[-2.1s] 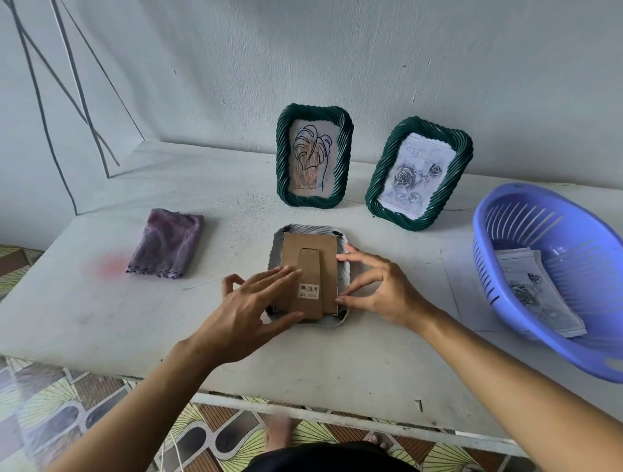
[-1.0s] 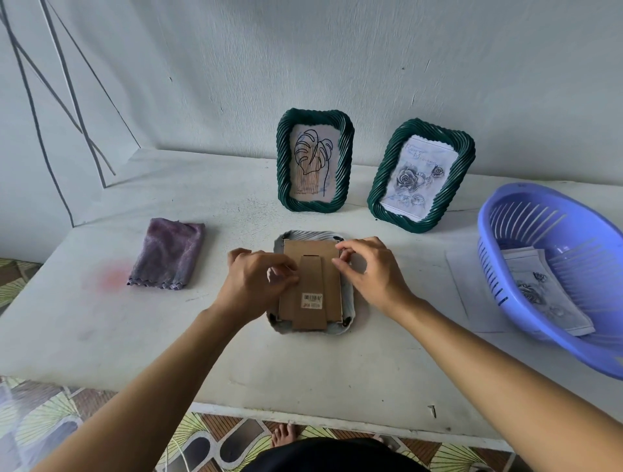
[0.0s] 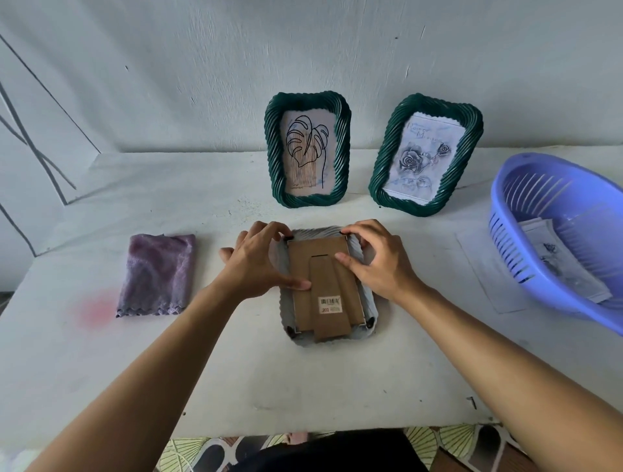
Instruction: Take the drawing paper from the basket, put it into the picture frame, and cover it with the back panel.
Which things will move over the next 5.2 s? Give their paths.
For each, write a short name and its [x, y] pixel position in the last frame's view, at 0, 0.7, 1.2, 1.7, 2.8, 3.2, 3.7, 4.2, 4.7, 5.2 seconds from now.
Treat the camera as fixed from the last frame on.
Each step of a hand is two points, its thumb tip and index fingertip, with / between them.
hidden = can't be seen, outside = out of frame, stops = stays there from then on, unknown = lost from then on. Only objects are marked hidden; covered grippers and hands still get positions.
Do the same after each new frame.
gray picture frame with cat drawing: [326, 285] [324, 284] [326, 284] [326, 285] [326, 284] [327, 283] [324, 263] stops
left hand: [312, 281]/[292, 235] [313, 282]/[293, 239] [308, 280]/[292, 241] [297, 331]/[286, 322] [303, 335]/[306, 330] [307, 330]/[304, 312] [304, 305]/[303, 293] stops
right hand: [338, 254]/[343, 234] [337, 255]/[343, 238] [338, 253]/[344, 238] [349, 265]/[349, 247] [365, 327]/[374, 316] [365, 326]/[374, 316] [360, 297]/[368, 295] [359, 300]/[360, 287] [359, 299]/[358, 290] [360, 292]/[363, 287]

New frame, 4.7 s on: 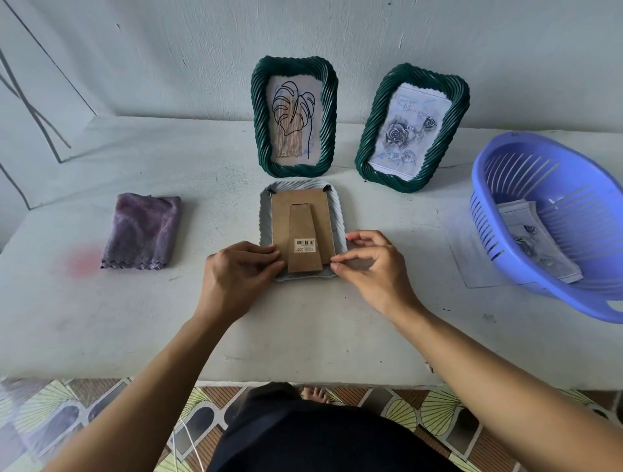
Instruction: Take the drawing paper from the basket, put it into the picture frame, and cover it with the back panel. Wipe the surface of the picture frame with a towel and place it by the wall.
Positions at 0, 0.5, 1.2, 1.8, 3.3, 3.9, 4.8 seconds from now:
gray picture frame with cat drawing: [302, 230] [303, 230] [303, 227] [313, 223] [274, 244] stops
purple towel: [142, 232] [142, 232] [142, 232] [142, 232] [142, 232] [147, 231] [235, 217]
left hand: [281, 265]/[278, 255] [283, 265]/[279, 255] [311, 240]/[306, 218] [321, 236]/[325, 207] [236, 242]/[223, 222] [135, 225]/[114, 224] [221, 210]/[217, 199]
right hand: [333, 266]/[333, 257] [335, 260]/[338, 254] [336, 224]/[342, 214] [336, 216]/[341, 199] [310, 241]/[313, 221] [310, 236]/[311, 216] [269, 203]/[275, 195]

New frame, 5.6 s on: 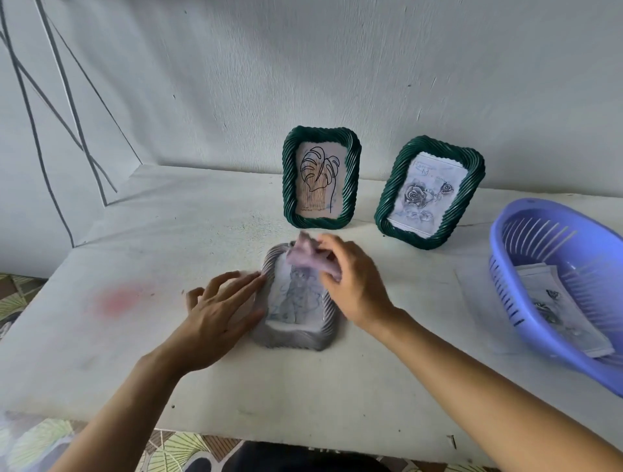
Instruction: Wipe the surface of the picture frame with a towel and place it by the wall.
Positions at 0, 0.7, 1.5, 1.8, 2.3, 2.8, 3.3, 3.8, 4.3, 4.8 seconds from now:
purple towel: [313, 256] [295, 281] [280, 291] [291, 312] [303, 267] [276, 303] [309, 311] [281, 263] [269, 319] [272, 279]
left hand: [260, 309]/[264, 273] [274, 335]/[262, 274] stops
right hand: [324, 273]/[318, 243] [299, 298]/[291, 286] [280, 304]/[270, 291] [301, 322]/[286, 313] [316, 269]/[306, 259] [289, 304]/[272, 303] [328, 308]/[310, 317] [293, 265]/[287, 260] [275, 319]/[268, 319] [286, 274]/[273, 278]

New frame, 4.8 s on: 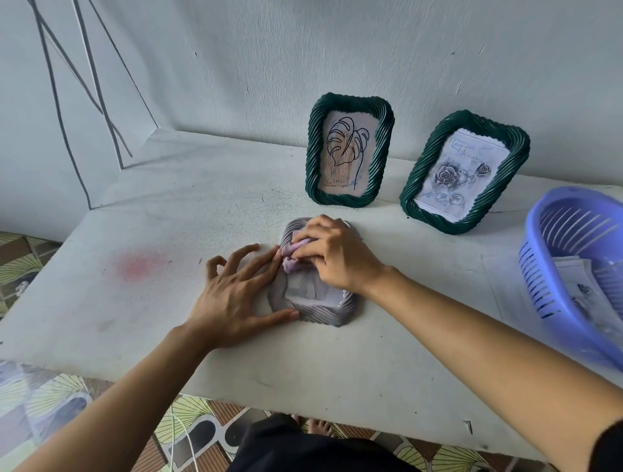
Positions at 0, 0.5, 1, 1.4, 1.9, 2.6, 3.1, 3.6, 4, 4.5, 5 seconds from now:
gray picture frame with cat drawing: [314, 272] [313, 272] [314, 272] [314, 273] [317, 275] [317, 275] [317, 275] [317, 275] [316, 271] [324, 265] [275, 235]
purple towel: [296, 253] [306, 293] [339, 240] [297, 242] [331, 246] [181, 236] [167, 260] [178, 253] [160, 255] stops
left hand: [296, 310]/[283, 253] [296, 310]/[281, 250] [296, 308]/[284, 249] [299, 310]/[286, 249] [325, 236]/[335, 247] [173, 214]/[176, 222] [153, 240]/[137, 223] [186, 258]/[192, 245] [277, 248]/[269, 259] [282, 247]/[281, 244] [237, 196]/[242, 184]
right hand: [307, 250]/[294, 253] [312, 297]/[299, 294] [353, 241]/[337, 240] [306, 247]/[293, 238] [344, 231]/[336, 214] [349, 257]/[351, 240] [347, 260]/[351, 242] [345, 262]/[348, 240] [343, 255]/[360, 239] [351, 247]/[359, 219] [321, 216]/[323, 188]

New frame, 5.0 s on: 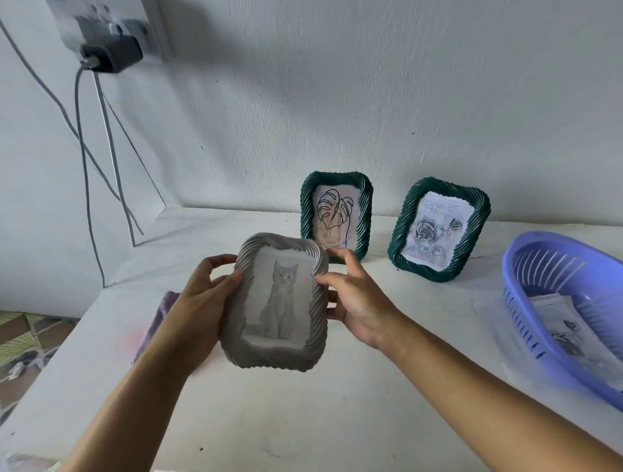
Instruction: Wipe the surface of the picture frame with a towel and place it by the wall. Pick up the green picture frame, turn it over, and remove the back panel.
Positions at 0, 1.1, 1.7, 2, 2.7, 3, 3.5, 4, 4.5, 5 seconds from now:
gray picture frame with cat drawing: [276, 302] [226, 201] [233, 211] [236, 217] [239, 224] stops
green picture frame with leaf drawing: [336, 215] [336, 215] [336, 215] [336, 215] [336, 215] [336, 215] [336, 215] [336, 215] [336, 220] [342, 257]
left hand: [242, 268]/[246, 257] [199, 199]/[193, 173] [206, 210]/[201, 185] [208, 220]/[200, 196] [210, 225]/[201, 199] [210, 226]/[191, 198] [271, 223]/[272, 214] [306, 210]/[300, 187] [306, 225]/[305, 193] [306, 255]/[304, 215]
right hand: [317, 278]/[316, 253] [258, 186]/[260, 166] [262, 198]/[268, 179] [265, 204]/[265, 181] [269, 212]/[267, 185] [265, 213]/[274, 184] [353, 223]/[354, 216] [370, 209]/[376, 187] [366, 216]/[375, 191] [375, 246]/[379, 224]

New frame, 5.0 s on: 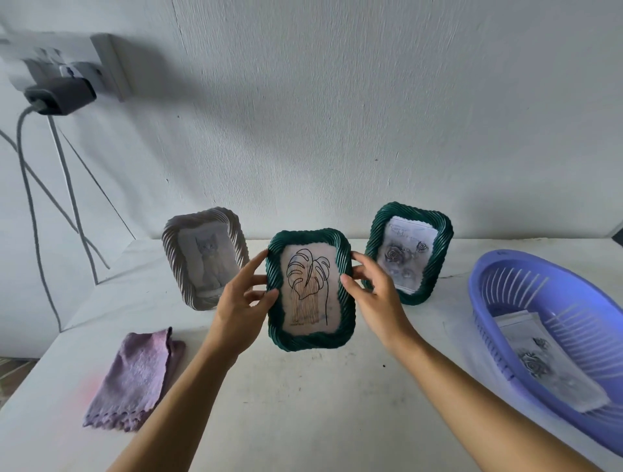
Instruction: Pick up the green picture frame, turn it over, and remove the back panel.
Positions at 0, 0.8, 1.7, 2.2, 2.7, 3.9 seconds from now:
green picture frame with leaf drawing: [311, 289] [334, 361] [333, 348] [274, 350] [291, 361] [319, 375]
left hand: [273, 289]/[269, 249] [291, 360]/[284, 315] [306, 348]/[306, 333] [254, 344]/[260, 309] [258, 365]/[253, 348] [295, 356]/[285, 332]
right hand: [342, 276]/[345, 254] [367, 333]/[365, 313] [330, 307]/[335, 293] [288, 336]/[283, 320] [299, 361]/[298, 342] [345, 346]/[346, 327]

